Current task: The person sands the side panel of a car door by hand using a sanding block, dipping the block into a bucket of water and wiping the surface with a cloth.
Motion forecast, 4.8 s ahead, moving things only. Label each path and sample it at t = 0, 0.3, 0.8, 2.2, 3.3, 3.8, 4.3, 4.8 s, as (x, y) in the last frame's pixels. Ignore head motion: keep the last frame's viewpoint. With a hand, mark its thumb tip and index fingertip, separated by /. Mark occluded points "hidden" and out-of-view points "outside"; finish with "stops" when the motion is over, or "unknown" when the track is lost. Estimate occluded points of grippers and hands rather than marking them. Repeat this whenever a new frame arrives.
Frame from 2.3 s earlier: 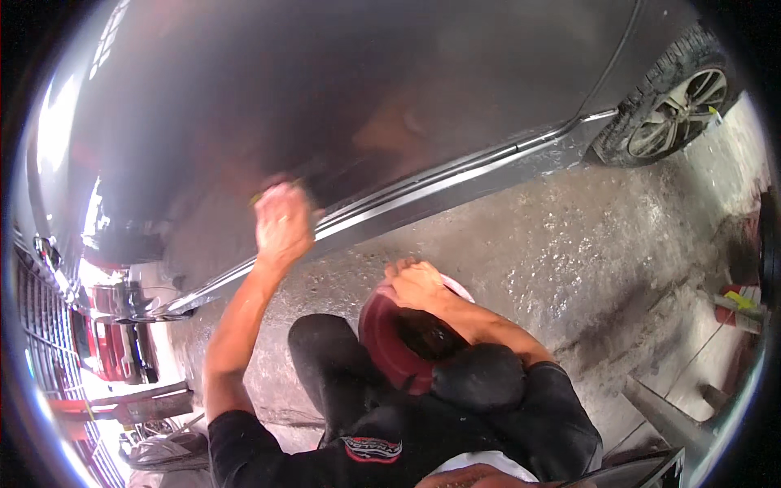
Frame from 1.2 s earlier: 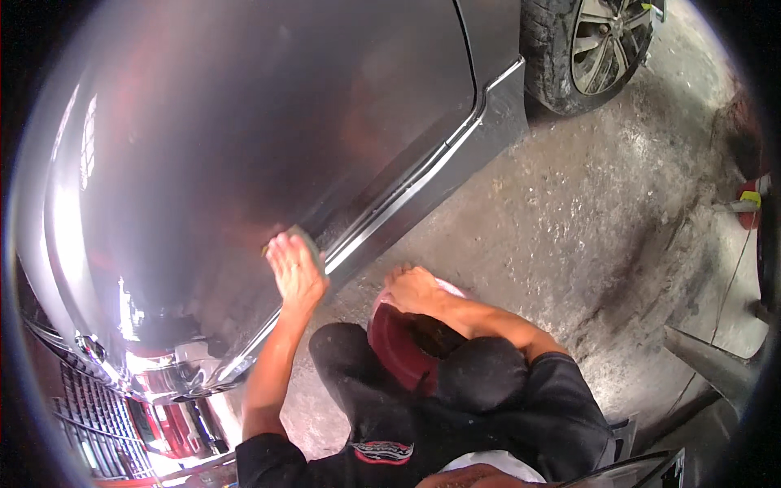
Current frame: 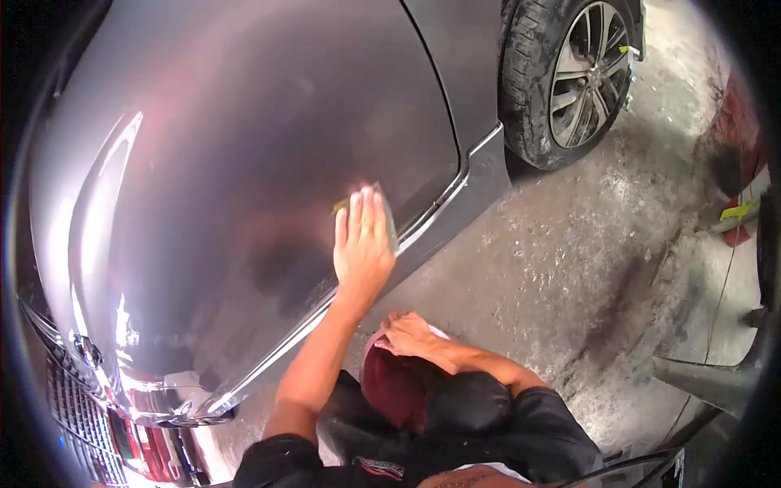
dark green sanding block: (367, 215) (365, 209) (406, 135) (376, 182) (411, 124) (378, 148) (354, 211) (341, 244)
left hand: (377, 228)/(369, 194) (393, 203)/(371, 166) (413, 166)/(408, 116) (389, 193)/(388, 146) (424, 160)/(424, 105) (388, 183)/(384, 131) (381, 209)/(367, 167) (355, 253)/(352, 222)

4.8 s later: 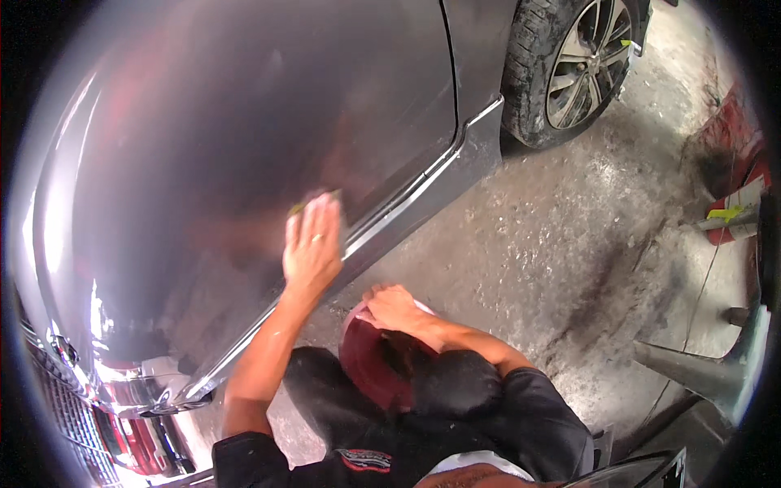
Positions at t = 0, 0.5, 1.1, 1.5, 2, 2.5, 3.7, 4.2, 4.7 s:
dark green sanding block: (320, 217) (388, 162) (370, 190) (389, 167) (378, 193) (269, 272) hidden (409, 275) (311, 196)
pink plastic bucket: (389, 354) (387, 354) (389, 353) (388, 352) (391, 351) (393, 351) (406, 345) stops
left hand: (335, 227)/(333, 194) (391, 192)/(395, 149) (380, 204)/(385, 160) (389, 198)/(398, 152) (387, 211)/(394, 167) (295, 287)/(278, 255) (382, 301)/(378, 284) (371, 318)/(366, 305) (367, 319)/(360, 304)
right hand: (360, 315)/(371, 299) (359, 314)/(370, 296) (360, 312)/(371, 298) (360, 315)/(370, 297) (362, 312)/(372, 295) (364, 311)/(375, 293) (436, 335)/(441, 330) (405, 268)/(442, 251) (281, 197)/(336, 168)

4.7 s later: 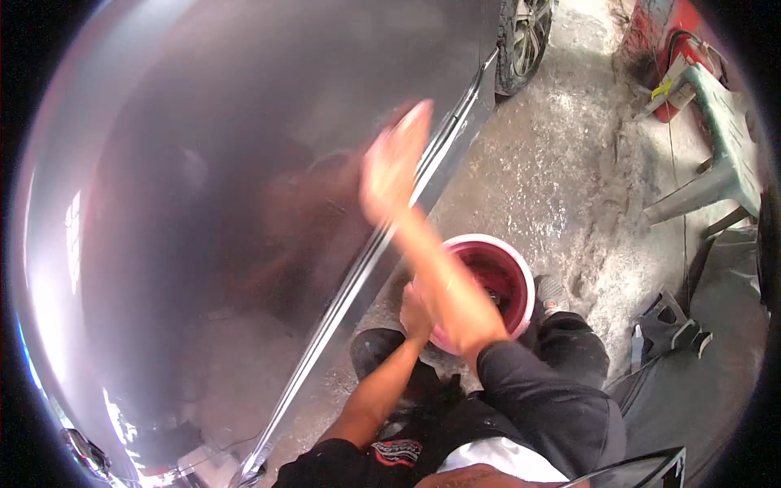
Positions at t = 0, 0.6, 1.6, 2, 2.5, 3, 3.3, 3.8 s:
dark green sanding block: (400, 131) (359, 139) (322, 131) (372, 110) (332, 206) (396, 116) (393, 143) (393, 138)
right hand: (369, 136)/(418, 104) (323, 164)/(365, 110) (271, 178)/(310, 102) (292, 192)/(328, 130) (294, 217)/(334, 156) (371, 132)/(412, 109) (370, 139)/(409, 115) (366, 140)/(407, 112)

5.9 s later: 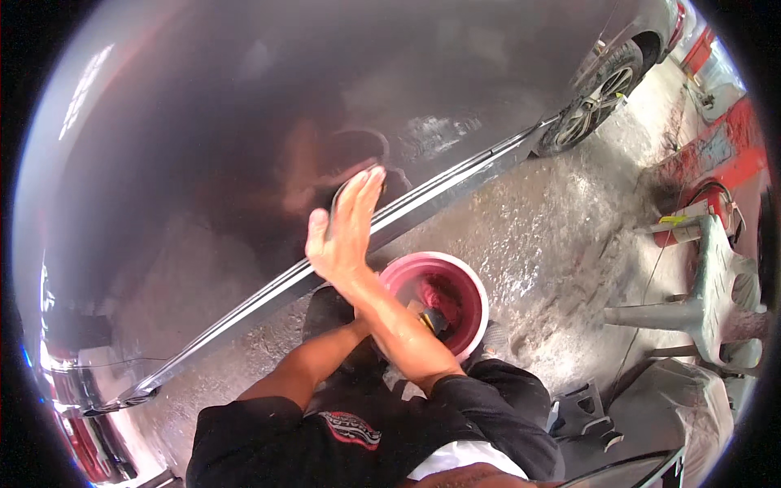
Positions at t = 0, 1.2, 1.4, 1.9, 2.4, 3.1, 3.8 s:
dark green sanding block: (353, 195) (402, 153) (345, 205) (384, 175) (510, 126) (348, 170) (528, 7)
left hand: (378, 295)/(365, 278) (384, 290)/(381, 280) (392, 289)/(382, 272) (376, 296)/(369, 278) (382, 286)/(373, 272) (400, 281)/(396, 275) (397, 292)/(388, 280)
right hand: (307, 198)/(362, 155) (366, 160)/(423, 134) (309, 212)/(357, 169) (411, 146)/(454, 135) (489, 116)/(519, 118) (301, 193)/(341, 144) outside

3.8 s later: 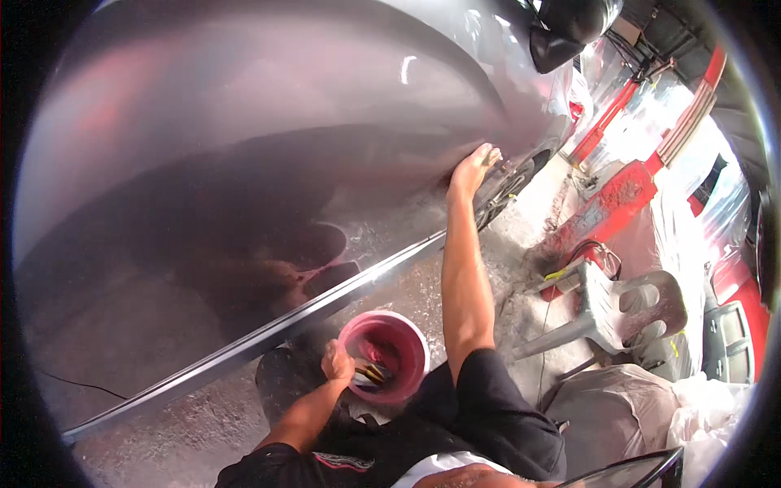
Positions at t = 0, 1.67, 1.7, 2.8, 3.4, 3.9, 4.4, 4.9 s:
dark green sanding block: (483, 160) (455, 151) (474, 152) (310, 270) (421, 299) (371, 354) (370, 350) (338, 366)
pink plastic bucket: (382, 356) (380, 355) (379, 355) (343, 359) (377, 356) (369, 362) (379, 356) (389, 350)
left hand: (345, 354)/(337, 344) (343, 344)/(335, 337) (342, 346)/(335, 338) (305, 355)/(294, 341) (342, 341)/(327, 335) (327, 347)/(312, 346) (357, 337)/(355, 337) (336, 358)/(328, 349)
right hand: (466, 144)/(486, 144) (445, 131)/(476, 122) (454, 135)/(480, 131) (305, 262)/(341, 248) (426, 293)/(420, 296) (373, 352)/(367, 351) (364, 337)/(353, 342) (363, 328)/(355, 322)

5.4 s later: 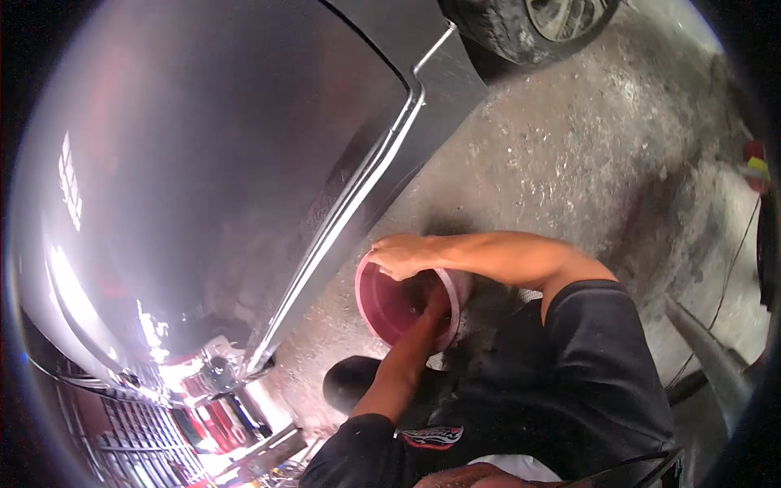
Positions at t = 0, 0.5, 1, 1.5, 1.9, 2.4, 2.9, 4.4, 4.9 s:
dark green sanding block: (385, 280) (397, 252) (587, 84) (325, 202) (349, 166) (359, 139) (350, 171) (360, 158) (305, 237)
left hand: (458, 272)/(450, 261) (377, 250)/(378, 236) (376, 275)/(364, 257) (265, 254)/(224, 285) (272, 259)/(236, 293) (281, 261)/(245, 292) (312, 244)/(252, 286) (274, 289)/(233, 323) (286, 280)/(243, 315)
right hand: (384, 266)/(377, 257) (407, 243)/(405, 215) (569, 67)/(569, 60) (306, 189)/(349, 160) (332, 153)/(380, 123) (327, 148)/(375, 114) (329, 164)/(372, 128) (328, 172)/(369, 149) (295, 220)/(333, 184)

